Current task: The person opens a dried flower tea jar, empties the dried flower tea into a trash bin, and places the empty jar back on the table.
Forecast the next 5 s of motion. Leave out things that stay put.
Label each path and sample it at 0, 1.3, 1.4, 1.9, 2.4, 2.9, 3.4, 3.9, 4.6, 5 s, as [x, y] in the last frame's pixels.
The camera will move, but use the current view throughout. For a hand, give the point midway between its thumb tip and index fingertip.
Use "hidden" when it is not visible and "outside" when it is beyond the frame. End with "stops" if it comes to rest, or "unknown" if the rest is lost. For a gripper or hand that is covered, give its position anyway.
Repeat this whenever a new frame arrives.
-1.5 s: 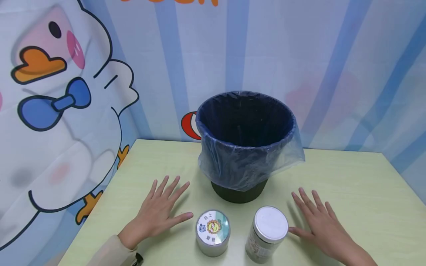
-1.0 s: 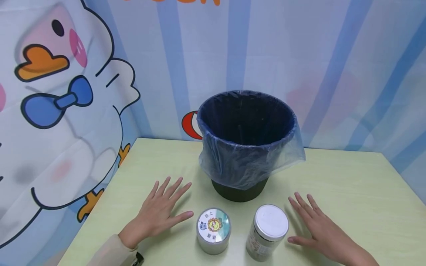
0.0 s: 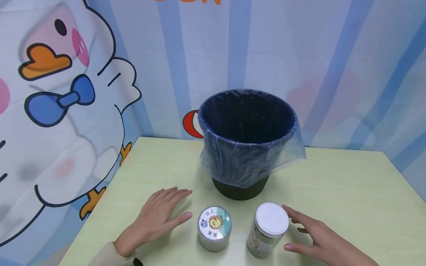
clear plastic flower tea jar: [265, 236] [265, 236] [265, 236] [265, 236] [265, 236] [265, 236] [265, 233] [265, 232] [271, 227] [270, 216]
white-topped jar lid: [272, 219] [272, 219] [272, 219] [272, 219] [272, 219] [272, 219] [272, 218] [272, 218] [282, 211] [284, 200]
left hand: [193, 196] [222, 219] [225, 219] [241, 217] [252, 215] [259, 214] [264, 218] [267, 221] [273, 216] [272, 209]
right hand: [277, 216] [273, 217] [273, 217] [270, 216] [271, 213] [268, 211] [263, 213] [260, 211] [270, 205] [272, 195]

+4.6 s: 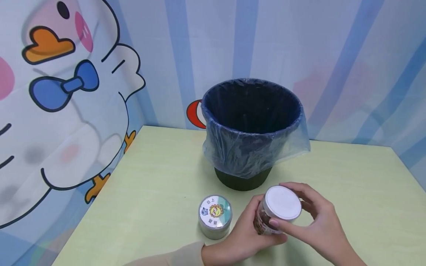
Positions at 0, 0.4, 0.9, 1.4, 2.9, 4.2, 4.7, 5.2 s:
clear plastic flower tea jar: [272, 217] [271, 207] [262, 193] [257, 191] [255, 189] [252, 198] [256, 199] [258, 186]
white-topped jar lid: [283, 202] [286, 191] [283, 177] [284, 173] [279, 171] [279, 175] [282, 174] [282, 163]
left hand: [274, 207] [272, 200] [265, 187] [263, 187] [259, 183] [258, 190] [259, 193] [257, 180]
right hand: [271, 196] [274, 186] [271, 174] [265, 172] [261, 177] [266, 182] [267, 177] [265, 167]

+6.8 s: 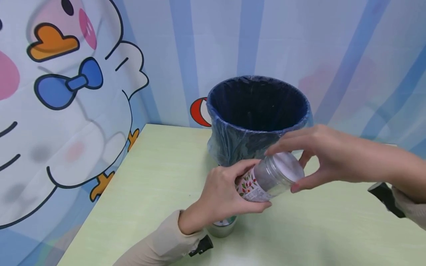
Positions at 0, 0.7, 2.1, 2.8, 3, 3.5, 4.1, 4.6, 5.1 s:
clear plastic flower tea jar: [257, 183] [258, 187] [268, 190] [266, 183] [264, 183] [261, 182] [253, 178] [249, 177] [249, 174]
white-topped jar lid: [287, 167] [287, 173] [292, 168] [292, 166] [291, 166] [291, 171] [285, 171] [280, 172] [281, 165]
left hand: [260, 179] [260, 185] [265, 182] [267, 177] [266, 177] [264, 178] [257, 173] [252, 172] [253, 169]

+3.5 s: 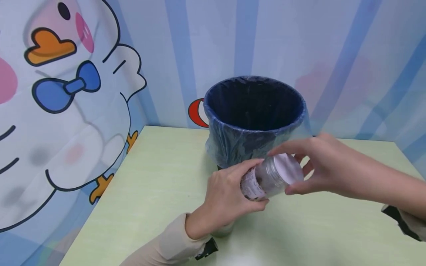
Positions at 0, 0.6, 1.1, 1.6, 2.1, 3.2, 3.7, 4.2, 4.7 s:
clear plastic flower tea jar: [258, 182] [251, 177] [246, 176] [246, 174] [250, 169] [245, 168] [242, 169] [242, 168] [238, 180]
white-topped jar lid: [288, 170] [282, 170] [276, 171] [277, 164] [280, 158] [272, 161] [269, 162] [269, 164] [268, 170]
left hand: [261, 177] [255, 173] [250, 171] [250, 168] [251, 169] [241, 162] [241, 164] [241, 164] [242, 176]
right hand: [272, 173] [269, 171] [265, 171] [264, 164] [266, 159] [260, 158] [257, 162] [258, 164] [257, 172]

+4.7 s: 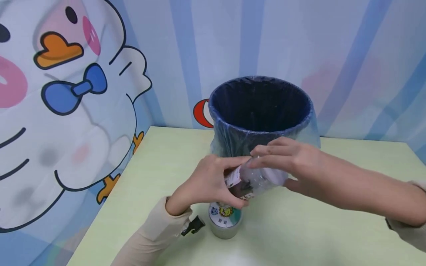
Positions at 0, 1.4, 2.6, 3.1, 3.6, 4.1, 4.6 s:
right hand: [263, 174] [261, 169] [259, 170] [264, 178] [264, 164] [265, 180] [264, 165]

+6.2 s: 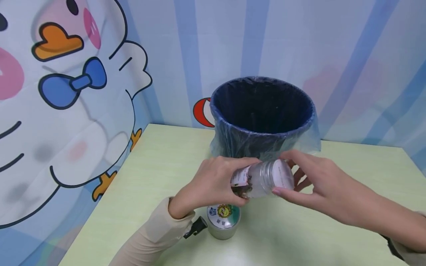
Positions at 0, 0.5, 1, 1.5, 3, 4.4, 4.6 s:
clear plastic flower tea jar: [250, 181] [250, 182] [248, 181] [247, 182] [248, 182] [226, 177] [222, 177]
white-topped jar lid: [281, 177] [281, 178] [280, 179] [280, 177] [294, 176] [304, 222] [304, 228]
left hand: [252, 178] [250, 178] [250, 178] [250, 179] [247, 179] [226, 178] [223, 178]
right hand: [269, 173] [266, 172] [265, 179] [263, 171] [280, 184] [289, 221] [289, 226]

